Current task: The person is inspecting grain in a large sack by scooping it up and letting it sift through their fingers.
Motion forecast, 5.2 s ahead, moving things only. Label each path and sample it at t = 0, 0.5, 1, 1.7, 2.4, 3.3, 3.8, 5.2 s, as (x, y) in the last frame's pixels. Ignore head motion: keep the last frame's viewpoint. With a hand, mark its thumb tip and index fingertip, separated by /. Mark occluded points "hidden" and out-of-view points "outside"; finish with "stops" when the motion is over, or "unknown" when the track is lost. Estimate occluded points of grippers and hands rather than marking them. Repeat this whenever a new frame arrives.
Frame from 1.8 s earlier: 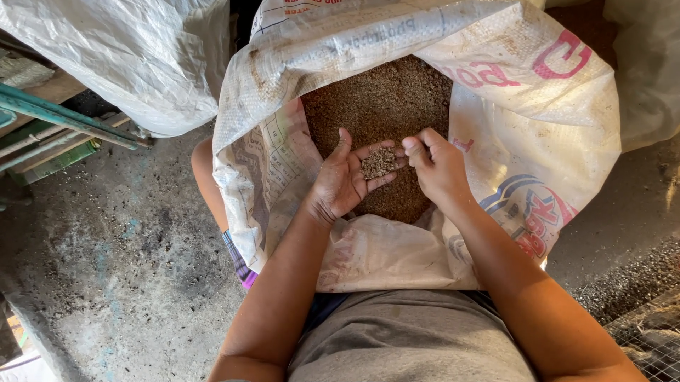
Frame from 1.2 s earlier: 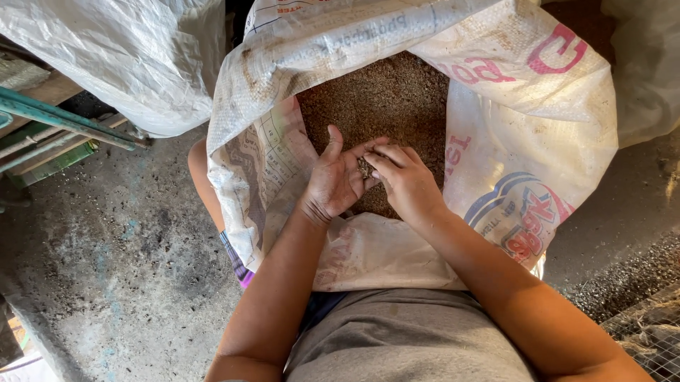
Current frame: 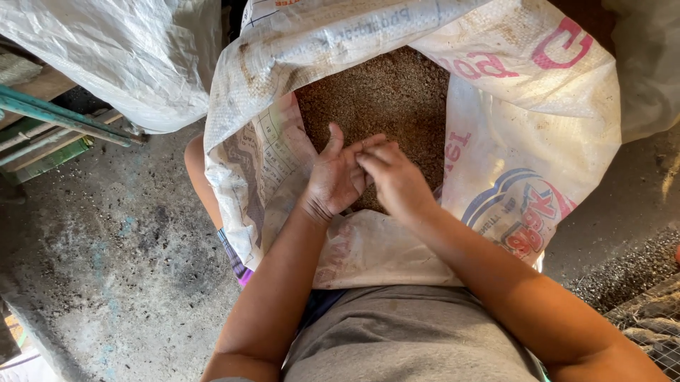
brown grain: (372, 117) (372, 117) (372, 117) (404, 135) (363, 149) (380, 133) (380, 133) (384, 153)
left hand: (328, 124)/(385, 134) (360, 144)/(365, 147) (351, 145)/(358, 141) (349, 142)/(356, 127) (337, 145)/(342, 127) (343, 141)/(347, 127) (344, 140)/(347, 127) (384, 178)/(355, 132)
right hand: (373, 171)/(359, 159) (395, 135)/(392, 132) (384, 130)/(382, 132) (411, 134)/(400, 121) (377, 169)/(363, 159) (417, 116)/(407, 123) (394, 144)/(403, 135) (394, 149)/(423, 141)

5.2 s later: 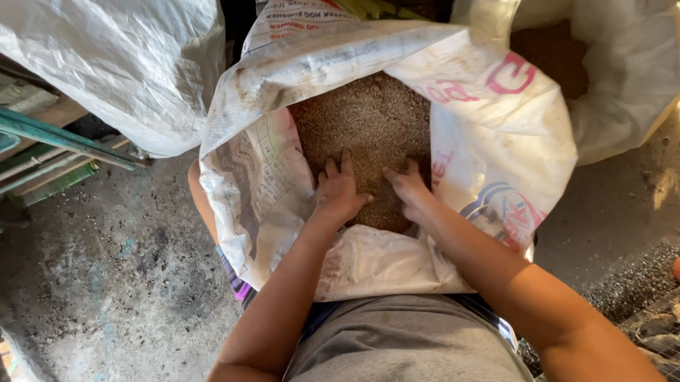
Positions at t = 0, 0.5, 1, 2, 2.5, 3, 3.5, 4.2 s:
brown grain: (370, 170) (373, 162) (375, 161) (370, 141) stops
left hand: (372, 194)/(344, 152) (366, 160)/(328, 150) (362, 160)/(366, 145) (368, 146)/(371, 150) (358, 150)/(365, 147) (346, 162)/(351, 157) (347, 161)/(353, 161) (350, 159)/(352, 165)
right hand: (379, 166)/(407, 159) (387, 147)/(396, 135) (392, 157)/(383, 144) (381, 154)/(374, 155) (388, 153)/(382, 147) (400, 155)/(386, 148) (397, 156)/(386, 150) (380, 181)/(373, 169)

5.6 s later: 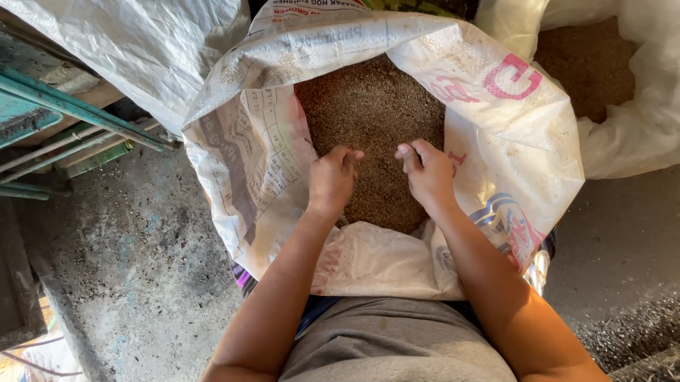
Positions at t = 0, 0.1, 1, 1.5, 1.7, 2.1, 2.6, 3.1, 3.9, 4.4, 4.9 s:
brown grain: (374, 138) (374, 138) (374, 138) (374, 138) (374, 138) (374, 138) (389, 147) (402, 172) (384, 140) (382, 163) (377, 163)
left hand: (345, 156)/(358, 156) (342, 157)/(353, 156) (350, 160)/(357, 165) (346, 159)/(355, 162) (346, 158)/(354, 157) (349, 159)/(357, 158) (364, 163)/(383, 138) (380, 177)/(390, 169) (368, 148)/(369, 144) (362, 150)/(343, 146) (344, 138)/(338, 146)
right hand: (406, 144)/(399, 154) (404, 145)/(397, 158) (408, 150)/(403, 153) (406, 150)/(402, 150) (394, 154)/(392, 145) (389, 157)/(393, 149) (413, 159)/(416, 137) (400, 177)/(405, 156) (400, 134)/(401, 142) (410, 156)/(425, 163) (417, 148)/(422, 151)

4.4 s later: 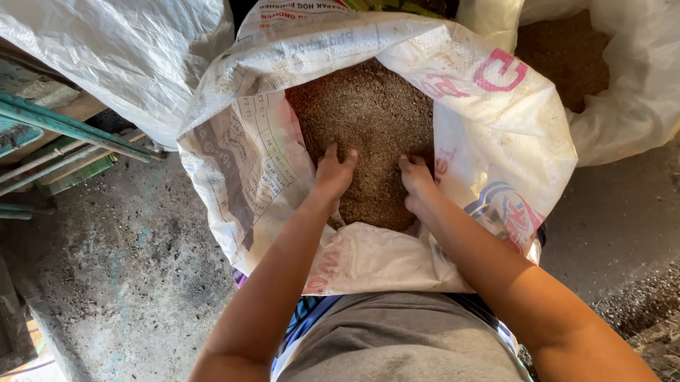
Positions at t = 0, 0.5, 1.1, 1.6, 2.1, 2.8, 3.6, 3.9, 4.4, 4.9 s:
brown grain: (374, 161) (370, 161) (365, 131) (372, 153) (367, 132) (369, 133) (375, 139) (375, 140) (372, 162) (370, 165)
left hand: (354, 149)/(335, 146) (335, 138)/(330, 147) (361, 121)/(334, 132) (361, 111)/(355, 133) (365, 129)/(345, 123) (365, 136)/(364, 133) (356, 142)/(381, 127) (361, 128)/(373, 122) (353, 142)/(323, 145) (331, 145)/(305, 155)
right hand: (401, 152)/(415, 158) (408, 144)/(412, 147) (368, 142)/(373, 114) (382, 119)/(376, 147) (384, 126)/(388, 125) (383, 118)/(372, 143) (380, 132)/(373, 123) (379, 125)/(369, 133) (382, 157)/(406, 157) (399, 157)/(427, 157)

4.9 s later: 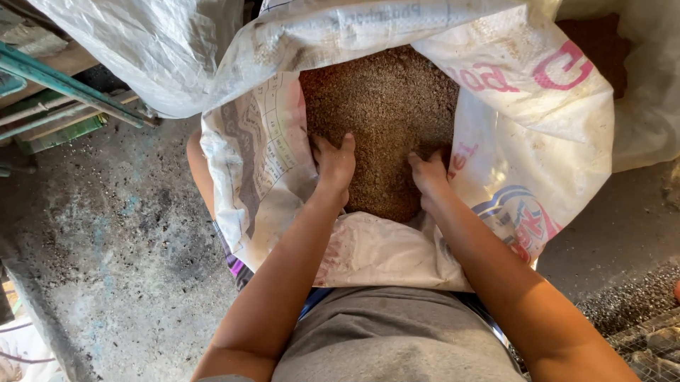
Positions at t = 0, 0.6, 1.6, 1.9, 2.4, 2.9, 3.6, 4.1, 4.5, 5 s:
brown grain: (380, 154) (380, 144) (395, 115) (398, 116) (396, 109) (385, 114) (384, 112) (391, 120) (396, 132) (385, 152)
left hand: (344, 129)/(314, 137) (380, 122)/(366, 130) (407, 110)/(376, 101) (406, 117)/(403, 111) (397, 118)/(398, 102) (394, 124)/(386, 117) (395, 95)/(392, 112) (396, 106)/(380, 107) (379, 142)/(384, 118) (358, 154)/(360, 139)
right hand: (412, 148)/(439, 151) (389, 131)/(385, 132) (405, 115)/(407, 109) (400, 122)/(392, 121) (406, 114)/(397, 137) (408, 108)/(391, 129) (397, 113)/(388, 128) (410, 109)/(396, 118) (423, 141)/(424, 139) (410, 185)/(414, 159)

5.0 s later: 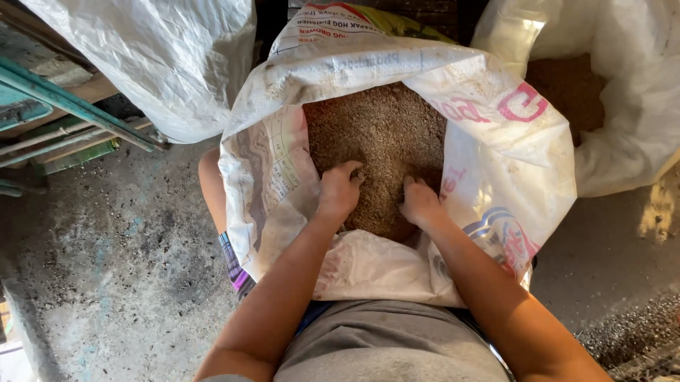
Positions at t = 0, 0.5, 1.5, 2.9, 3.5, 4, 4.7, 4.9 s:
brown grain: (380, 175) (378, 165) (377, 158) (377, 158) (383, 175) (389, 169) (383, 170) (378, 156)
left hand: (355, 176)/(357, 162) (360, 168)/(363, 151) (367, 166)/(368, 164) (349, 160)/(359, 147) (349, 163)/(351, 165) (361, 166)/(365, 166) (359, 164)/(363, 167) (354, 164)/(360, 162)
right hand: (404, 206)/(408, 182) (391, 176)/(398, 151) (396, 161)/(386, 170) (402, 167)/(395, 161) (399, 194)/(404, 192) (403, 179)/(412, 157) (397, 166)/(401, 158) (398, 164)/(389, 155)

